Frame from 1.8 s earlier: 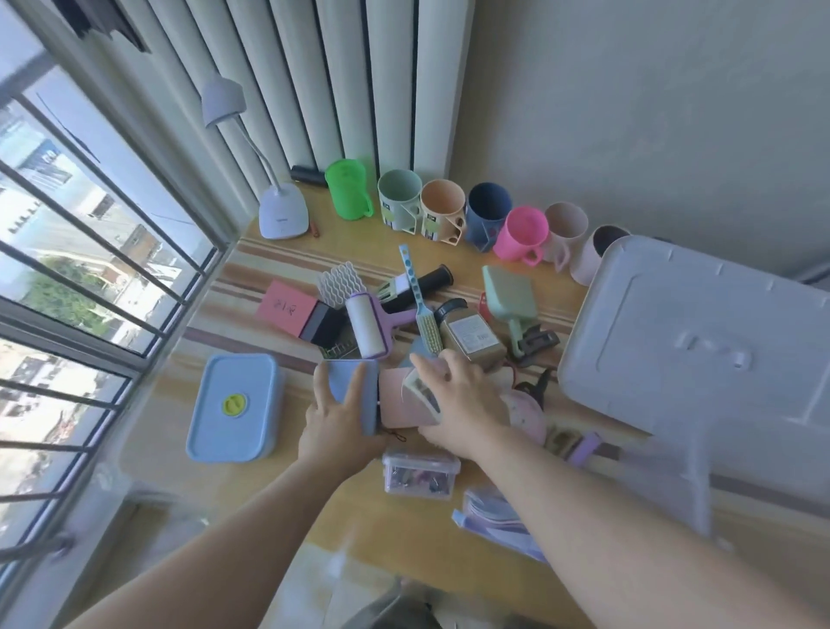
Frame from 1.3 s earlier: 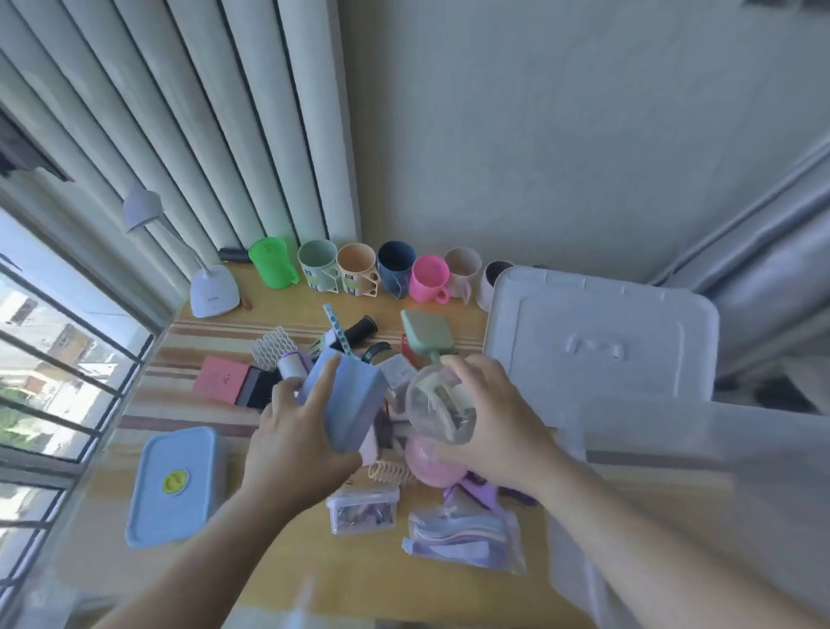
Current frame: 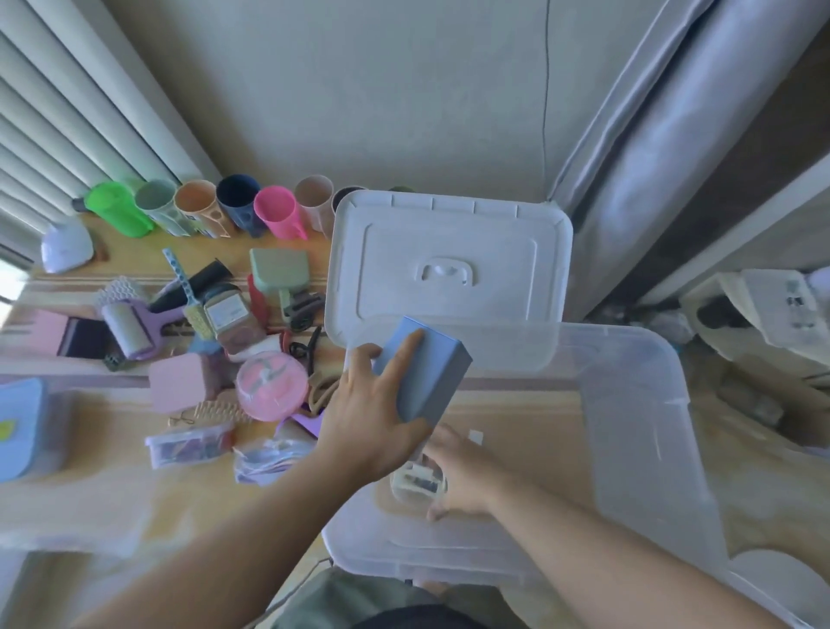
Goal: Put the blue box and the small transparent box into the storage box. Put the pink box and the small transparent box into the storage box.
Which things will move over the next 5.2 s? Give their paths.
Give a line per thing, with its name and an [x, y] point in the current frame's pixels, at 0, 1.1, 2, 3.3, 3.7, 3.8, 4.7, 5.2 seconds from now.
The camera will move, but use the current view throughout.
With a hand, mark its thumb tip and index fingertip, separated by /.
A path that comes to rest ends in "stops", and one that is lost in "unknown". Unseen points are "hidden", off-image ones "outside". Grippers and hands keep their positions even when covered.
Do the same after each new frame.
blue square box: [423, 371] [416, 389] [401, 383] stops
small round transparent box: [418, 482] [440, 478] [456, 447] [414, 482] stops
small rectangular transparent box: [189, 445] [189, 445] [189, 445] [189, 445] [189, 445] [189, 445] [241, 391] [292, 381]
pink square box: [182, 383] [182, 383] [182, 383] [182, 383] [182, 383] [182, 383] [189, 379] [210, 338]
left hand: [424, 418]/[415, 330] [421, 503]/[453, 460] [462, 463]/[452, 406] [304, 424]/[323, 411] [169, 476]/[180, 427] [160, 468]/[177, 424] [174, 414]/[180, 340] [188, 387]/[198, 286]
right hand: [426, 521]/[409, 448] [417, 428]/[436, 358] [463, 431]/[450, 465] [474, 422]/[468, 378] [207, 441]/[184, 403] [198, 453]/[178, 411] [209, 425]/[233, 386] [264, 422]/[309, 345]

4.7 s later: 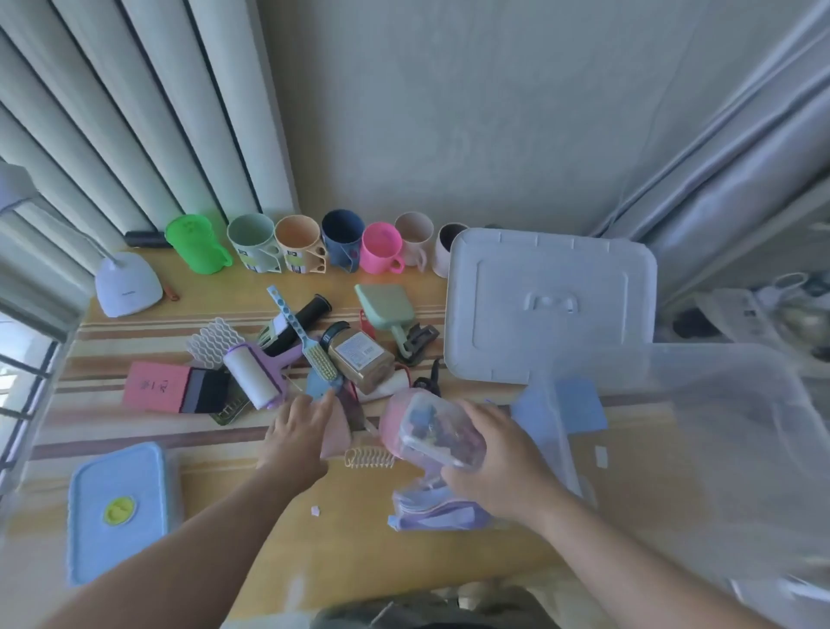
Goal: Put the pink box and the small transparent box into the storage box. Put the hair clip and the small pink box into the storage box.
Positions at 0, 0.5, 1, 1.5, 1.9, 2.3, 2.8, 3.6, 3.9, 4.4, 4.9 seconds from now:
small rectangular transparent box: [441, 432] [541, 416] [694, 424] [592, 416] [602, 421] stops
pink square box: [332, 425] [476, 380] [677, 410] [655, 455] [643, 456] [646, 482] [592, 508] stops
beige hair clip: [368, 457] [368, 457] [368, 457] [368, 457] [368, 457] [368, 457] [368, 457] [368, 457] [368, 457] [383, 479] [419, 491]
left hand: [326, 464]/[327, 384] [474, 431]/[472, 330] [678, 450]/[683, 356] [672, 491]/[645, 407] [651, 494]/[628, 411] [671, 526]/[651, 435] [606, 498]/[601, 439] [496, 458]/[485, 420] [372, 487]/[355, 452] [378, 484]/[372, 469] [388, 479]/[412, 460]
right hand: [450, 469]/[451, 427] [556, 457]/[561, 380] [703, 457]/[699, 402] [588, 448]/[607, 417] [642, 443]/[628, 414] [651, 485]/[632, 463] [612, 513]/[599, 495] [598, 445]/[586, 411] [462, 479]/[438, 445] [402, 483]/[395, 438] [421, 507]/[433, 486]

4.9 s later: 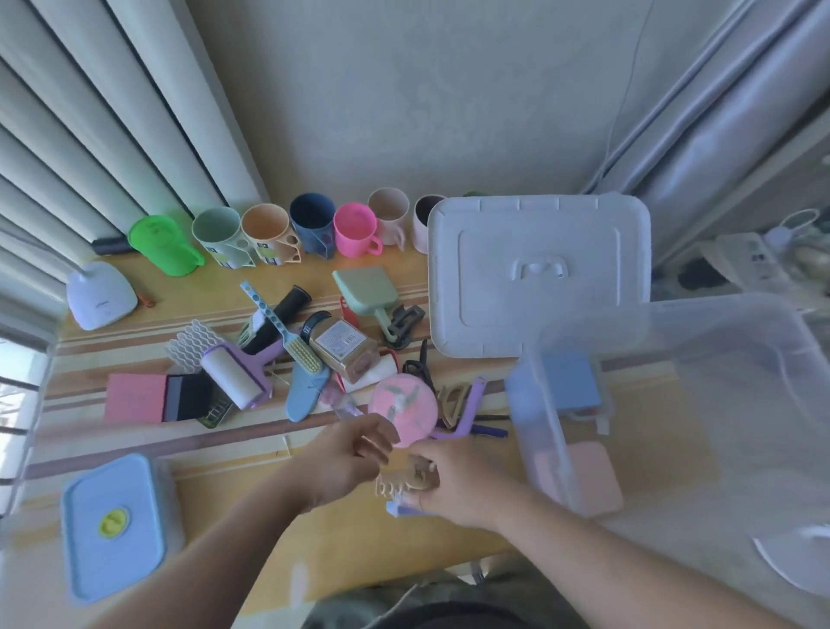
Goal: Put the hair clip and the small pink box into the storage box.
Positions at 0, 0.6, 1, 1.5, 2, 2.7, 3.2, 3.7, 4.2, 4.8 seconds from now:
beige hair clip: [402, 481] [568, 443] [664, 426] [639, 429] [664, 425] hidden hidden hidden hidden hidden
brown hair clip: [453, 403] [487, 369] [513, 343] [624, 384] [629, 385] [636, 439] [609, 426] [568, 432] stops
left hand: [370, 471]/[395, 449] [463, 394]/[442, 384] [528, 340]/[511, 349] [614, 405]/[616, 368] [617, 404]/[629, 376] [599, 443]/[603, 423] [626, 459]/[625, 405] [580, 441]/[587, 409] [600, 453]/[586, 407] [366, 479]/[356, 444]
right hand: [408, 495]/[420, 473] [540, 469]/[557, 459] [622, 444]/[616, 398] [605, 440]/[579, 425] [623, 451]/[598, 444] [675, 464]/[631, 437] [615, 441]/[614, 430] [592, 430]/[562, 424] [629, 433]/[616, 403] [423, 437]/[404, 388]

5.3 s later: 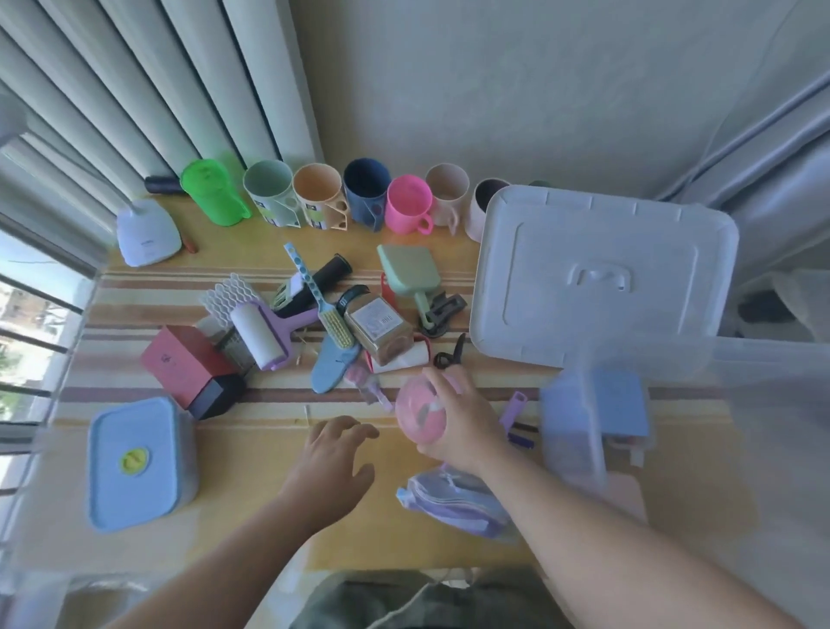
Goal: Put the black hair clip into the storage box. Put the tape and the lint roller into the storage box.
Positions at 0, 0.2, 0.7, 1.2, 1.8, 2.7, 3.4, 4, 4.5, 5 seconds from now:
round pink box: [425, 407] [467, 376] [706, 430] [709, 493] [662, 502] [670, 503] stops
black hair clip: [450, 354] [451, 354] [454, 354] [474, 374] [708, 441] [610, 460] [621, 462] stops
glass jar with black lid: [376, 326] [376, 326] [376, 326] [376, 326] [376, 326] [376, 326] [376, 326] [376, 326] [364, 317] [394, 400]
left hand: [369, 464]/[375, 431] [394, 445]/[402, 416] [471, 370]/[444, 351] [490, 387]/[480, 379] [726, 459]/[752, 425] [649, 456]/[686, 434] [650, 496]/[649, 449] [423, 401]/[415, 352] [325, 408]/[326, 356] [382, 434]/[383, 357]
right hand: [420, 448]/[421, 375] [453, 426]/[480, 334] [678, 486]/[750, 388] [744, 547]/[709, 454] [704, 545]/[656, 457] [645, 467]/[640, 466] [688, 489]/[672, 429] [509, 404]/[492, 363] [357, 351]/[370, 289] [416, 434]/[393, 349]

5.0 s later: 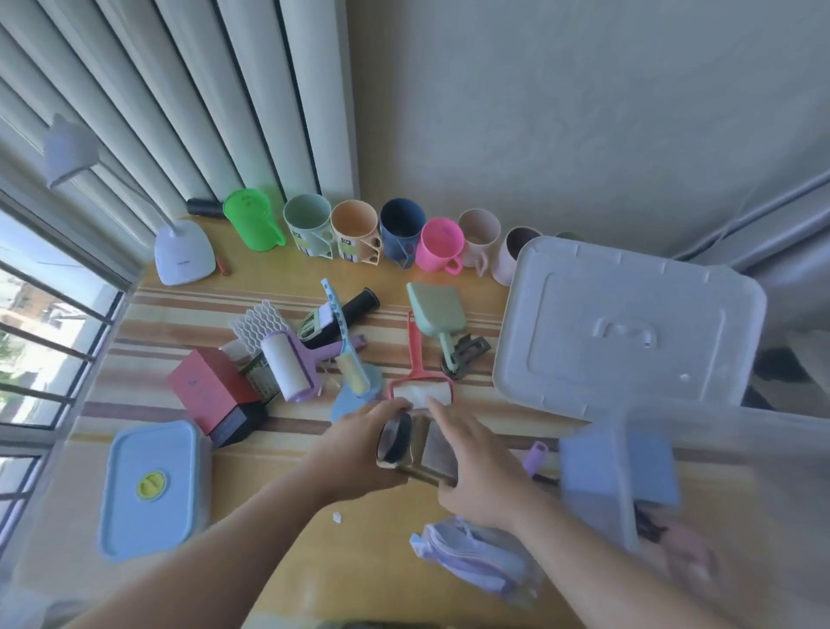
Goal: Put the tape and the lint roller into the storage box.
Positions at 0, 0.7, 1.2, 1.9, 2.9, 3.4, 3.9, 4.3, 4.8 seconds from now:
glass jar with black lid: [420, 446] [504, 503] [638, 489] [778, 576] [709, 466] stops
red lint roller: [419, 384] [432, 387] [509, 427] [777, 525] [785, 538] [735, 497] [691, 489] stops
left hand: [405, 481]/[411, 401] [423, 416]/[431, 383] [496, 463]/[520, 415] [800, 566]/[813, 504] outside/[823, 550] [776, 593]/[756, 550] [746, 576]/[733, 537] [723, 548]/[712, 510] [456, 585]/[468, 517]
right hand: [440, 484]/[425, 395] [509, 542]/[514, 471] [621, 532]/[654, 463] [794, 625]/[770, 549] outside/[810, 565] [778, 523]/[775, 509] [740, 511]/[725, 467] [774, 555]/[788, 488] [503, 522]/[471, 487]

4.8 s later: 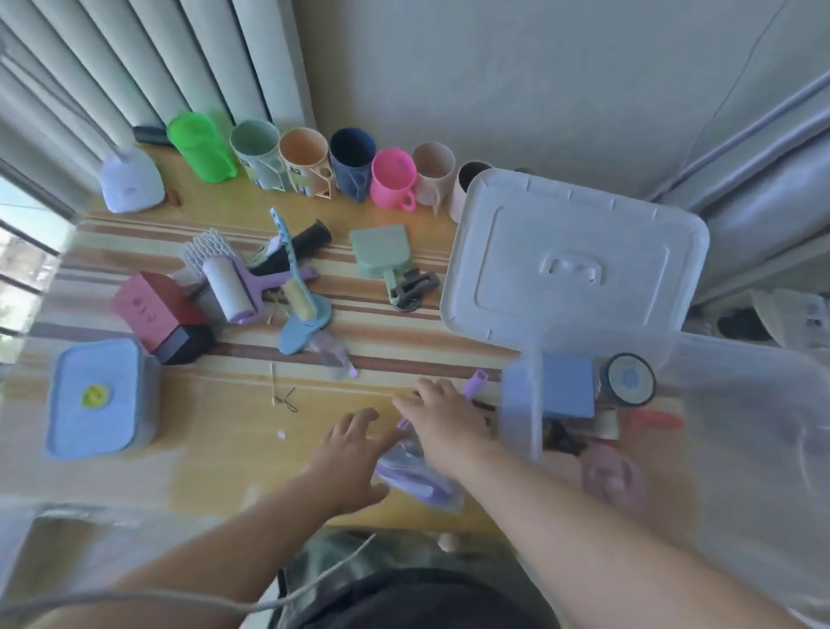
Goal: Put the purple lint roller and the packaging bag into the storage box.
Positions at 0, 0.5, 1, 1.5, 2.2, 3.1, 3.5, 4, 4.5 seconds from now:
purple lint roller with brown roll: [472, 386] [429, 439] [381, 411] [564, 400] [675, 426] [711, 423] stops
clear plastic packaging bag: [418, 475] [348, 440] [338, 446] [496, 397] [714, 477] [698, 486] [688, 486] [592, 441] [591, 438]
left hand: [383, 488]/[402, 432] [297, 446]/[314, 422] [312, 467]/[310, 439] [504, 397]/[471, 387] [697, 479]/[665, 451] [672, 483]/[688, 447] [692, 493]/[684, 461] [564, 458]/[568, 437] [562, 484]/[554, 429]
right hand: [431, 433]/[404, 403] [449, 435]/[439, 416] [398, 425]/[401, 411] [593, 438]/[608, 402] [683, 452]/[703, 458] [730, 490]/[701, 428] [679, 488]/[667, 471] [594, 441]/[590, 435] [616, 485]/[595, 436]

